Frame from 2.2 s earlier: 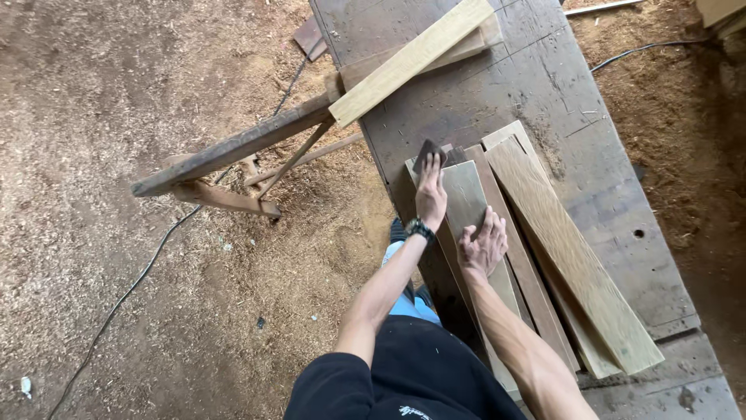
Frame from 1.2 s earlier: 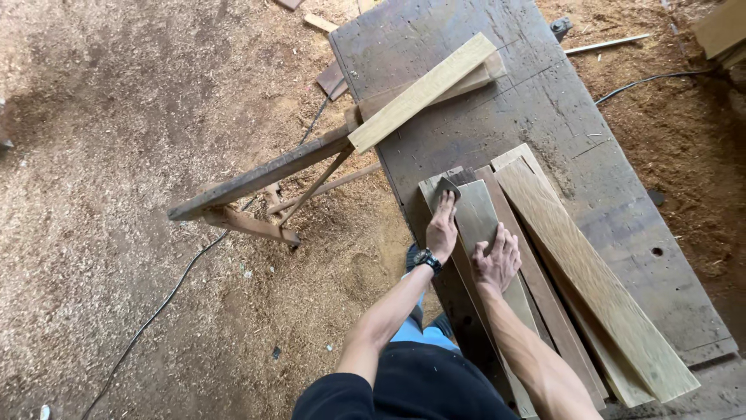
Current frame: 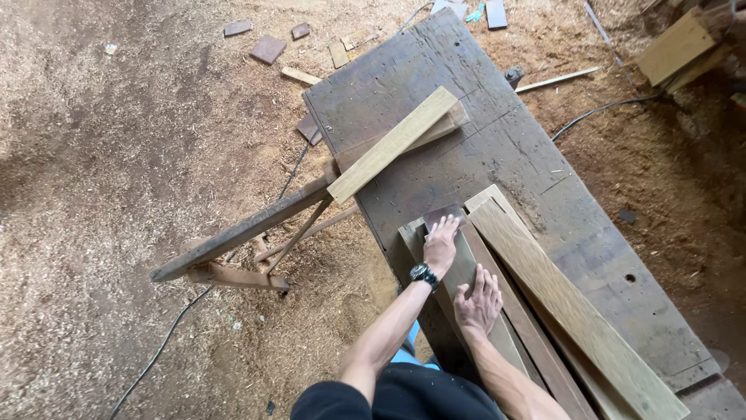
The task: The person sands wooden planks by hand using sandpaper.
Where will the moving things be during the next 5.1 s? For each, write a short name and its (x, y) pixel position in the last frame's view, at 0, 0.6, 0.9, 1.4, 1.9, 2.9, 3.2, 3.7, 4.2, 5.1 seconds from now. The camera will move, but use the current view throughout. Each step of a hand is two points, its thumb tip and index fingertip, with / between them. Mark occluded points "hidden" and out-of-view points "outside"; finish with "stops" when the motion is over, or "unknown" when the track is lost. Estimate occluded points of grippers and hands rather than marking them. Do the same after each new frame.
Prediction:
dark brown sandpaper piece: (444, 219) (439, 234) (437, 231) (448, 227) (446, 253) (444, 242) (444, 231) (442, 250) (495, 337) (505, 332)
left hand: (452, 231)/(457, 218) (449, 251)/(454, 238) (441, 248)/(451, 234) (450, 246)/(463, 233) (450, 273)/(462, 256) (445, 260)/(458, 253) (441, 245)/(461, 240) (441, 266)/(457, 257) (482, 351)/(503, 348) (503, 348)/(525, 339)
right hand: (463, 287)/(481, 266) (458, 298)/(476, 278) (456, 295)/(474, 275) (456, 295)/(474, 274) (451, 294)/(471, 274) (448, 303)/(466, 283) (452, 299)/(470, 279) (461, 337)/(473, 321) outside outside

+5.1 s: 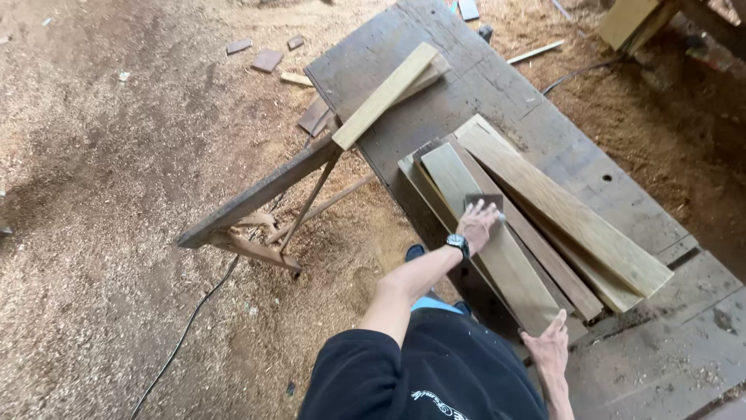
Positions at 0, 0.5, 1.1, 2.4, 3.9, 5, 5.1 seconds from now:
dark brown sandpaper piece: (484, 207) (517, 232) (535, 266) (522, 261) (490, 221) (539, 301) (527, 278)
left hand: (485, 221)/(501, 208) (505, 246)/(520, 241) (521, 279)/(541, 278) (516, 273)/(528, 280) (482, 235)/(500, 238) (534, 315)/(549, 320) (520, 294)/(536, 298)
right hand: (518, 330)/(568, 306) (514, 322)/(572, 304) (515, 329)/(568, 306) (503, 322)/(524, 333) (505, 324)/(514, 325) (504, 329)/(509, 332) (505, 332)/(511, 342)

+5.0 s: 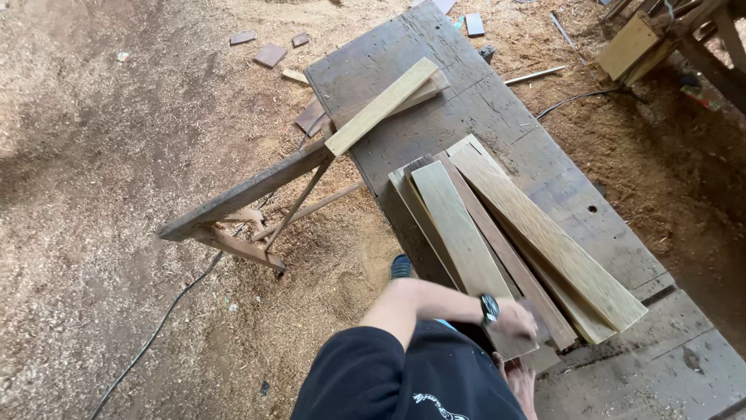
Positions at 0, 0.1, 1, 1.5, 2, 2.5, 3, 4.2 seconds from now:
dark brown sandpaper piece: (530, 321) (520, 298) (496, 252) (487, 237) (534, 320) (531, 327) (529, 308) (448, 203)
left hand: (524, 335)/(539, 341) (512, 313)/(528, 318) (483, 265)/(504, 270) (481, 251)/(496, 255) (516, 325)/(537, 329) (523, 338)/(539, 339) (512, 322)/(530, 326) (439, 219)/(449, 207)
right hand: (494, 346)/(498, 350) (494, 350)/(500, 360) (499, 347)/(505, 348) (497, 343)/(502, 341) (499, 340)/(500, 348) (492, 347)/(489, 349) (492, 345)/(491, 344) (468, 317)/(511, 294)

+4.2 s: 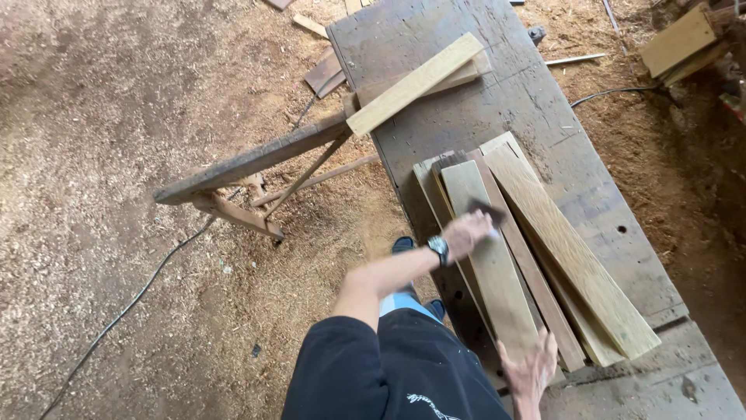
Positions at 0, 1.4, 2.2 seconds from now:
dark brown sandpaper piece: (486, 215) (492, 239) (471, 195)
left hand: (475, 231)/(487, 219) (494, 263)/(501, 246) (471, 209)/(479, 196)
right hand: (499, 342)/(548, 325) (479, 268)/(512, 243) (476, 273)/(518, 251)

